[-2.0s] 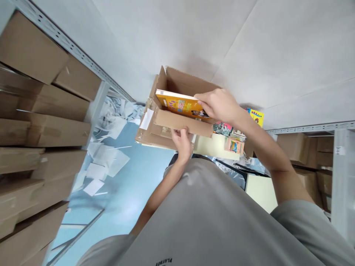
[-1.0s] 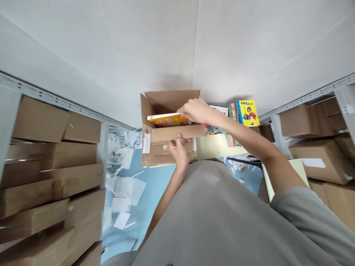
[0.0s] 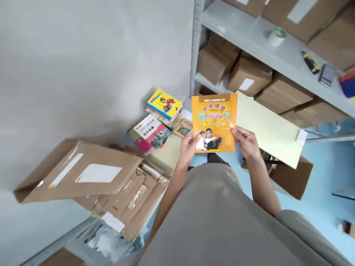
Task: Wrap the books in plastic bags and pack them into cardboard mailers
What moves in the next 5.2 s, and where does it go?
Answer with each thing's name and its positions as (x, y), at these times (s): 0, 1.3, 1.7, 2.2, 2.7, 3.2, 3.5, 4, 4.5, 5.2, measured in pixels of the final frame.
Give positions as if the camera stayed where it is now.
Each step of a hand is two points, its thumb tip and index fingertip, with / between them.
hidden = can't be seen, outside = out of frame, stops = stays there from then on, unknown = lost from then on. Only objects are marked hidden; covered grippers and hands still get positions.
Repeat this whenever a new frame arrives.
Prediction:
orange book: (214, 123) (302, 90) (314, 87) (306, 90) (296, 88) (292, 93) (283, 92) (287, 92) (281, 90) (291, 86)
left hand: (201, 133)/(200, 139) (298, 96)/(286, 98) (314, 86)/(297, 94) (298, 87)/(285, 95) (295, 100)/(289, 102) (286, 91)/(271, 98) (284, 93)/(273, 98) (281, 89)/(267, 96) (285, 92)/(274, 93) (284, 87)/(270, 89)
right hand: (231, 130)/(228, 126) (312, 92)/(298, 99) (320, 92)/(306, 97) (321, 92)/(303, 96) (299, 92)/(283, 95) (313, 92)/(294, 96) (298, 94)/(289, 93) (306, 92)/(290, 98) (294, 93)/(280, 92) (311, 89)/(294, 91)

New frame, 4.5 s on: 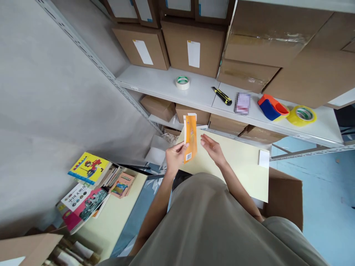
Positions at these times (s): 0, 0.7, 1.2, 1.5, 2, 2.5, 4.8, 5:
orange book: (190, 138) (194, 136) (196, 141) (195, 135) (195, 140) (192, 151) hidden (193, 141)
left hand: (190, 143)/(188, 141) (182, 140)/(180, 139) (172, 137)/(176, 139) (180, 144)/(173, 137) (180, 136)/(177, 147) (179, 146)/(180, 148) (175, 157)/(176, 157) (172, 156)/(172, 156)
right hand: (200, 142)/(199, 135) (207, 139)/(202, 137) (214, 137)/(209, 134) (213, 139)/(214, 128) (210, 136)/(214, 144) (205, 150)/(205, 152) unknown

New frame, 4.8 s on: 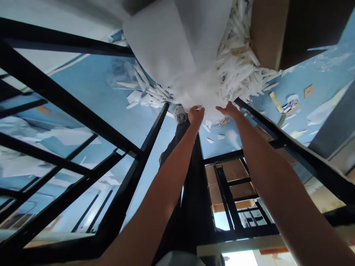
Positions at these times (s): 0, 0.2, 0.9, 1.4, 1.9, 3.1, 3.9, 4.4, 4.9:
orange book: hidden (299, 234) (299, 234) (299, 234) (299, 234) (299, 234) (288, 214) (308, 229) outside
white foam wrap sheet: (202, 63) (205, 56) hidden hidden hidden (254, 234) (255, 235) (255, 225) outside
left hand: (202, 110)/(201, 108) (203, 119)/(205, 121) unknown

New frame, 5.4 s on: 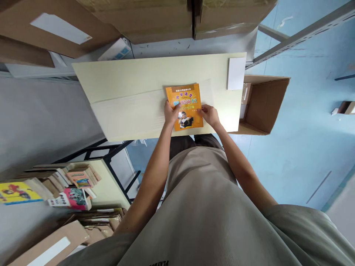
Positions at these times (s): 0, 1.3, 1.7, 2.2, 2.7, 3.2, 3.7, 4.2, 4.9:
orange book: (185, 107) (182, 102) (183, 103) (180, 103) (168, 104) (150, 106) (148, 108) (156, 109) (157, 112)
white foam wrap sheet: (153, 111) (143, 115) (143, 113) (137, 114) (119, 117) (114, 120) (122, 116) (131, 115) (132, 115)
left hand: (182, 99)/(175, 100) (184, 107)/(168, 100) (184, 105)/(169, 99) (199, 121)/(184, 110) (176, 124)/(173, 113) (158, 125)/(162, 124) unknown
right hand: (197, 108)/(198, 110) (186, 112)/(183, 112) (193, 93)/(196, 95) (177, 87)/(185, 92) (166, 101)/(157, 90) (140, 104)/(138, 95) (138, 100)/(134, 92) (130, 100)/(132, 90) (158, 112)/(164, 111)

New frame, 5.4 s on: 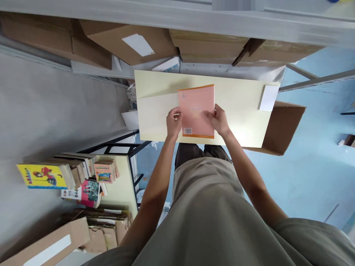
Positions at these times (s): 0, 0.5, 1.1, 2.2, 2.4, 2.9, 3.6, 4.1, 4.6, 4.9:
orange book: (197, 112) (202, 114) stops
black and yellow utility knife: hidden outside outside outside outside (223, 122) (193, 106) (193, 107) (193, 110) (193, 111)
left hand: (181, 114)/(181, 109) (196, 117)/(194, 110) (270, 93)/(272, 79) (97, 79)/(103, 55) (135, 97)/(140, 85) (193, 120)/(193, 108) (186, 112)/(187, 99) stops
right hand: (204, 111)/(209, 113) (227, 118)/(227, 115) (329, 104)/(303, 90) outside outside (214, 127)/(219, 118) (189, 112)/(193, 101) (188, 112)/(193, 101) (189, 114)/(193, 105) (190, 116)/(193, 105)

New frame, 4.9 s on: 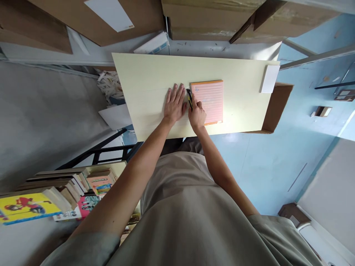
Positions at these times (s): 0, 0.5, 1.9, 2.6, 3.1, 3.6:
black and yellow utility knife: (190, 100) (190, 104) (194, 120) (196, 130) (205, 127) outside
left hand: (188, 103)/(186, 87) (189, 102)/(187, 87) (190, 103)/(187, 88) (191, 104)/(188, 87) (191, 102)/(189, 86) (200, 51)/outside
right hand: (191, 106)/(191, 94) (193, 111)/(192, 97) (198, 128)/(195, 115) (201, 138)/(196, 125) (208, 136)/(207, 121) outside

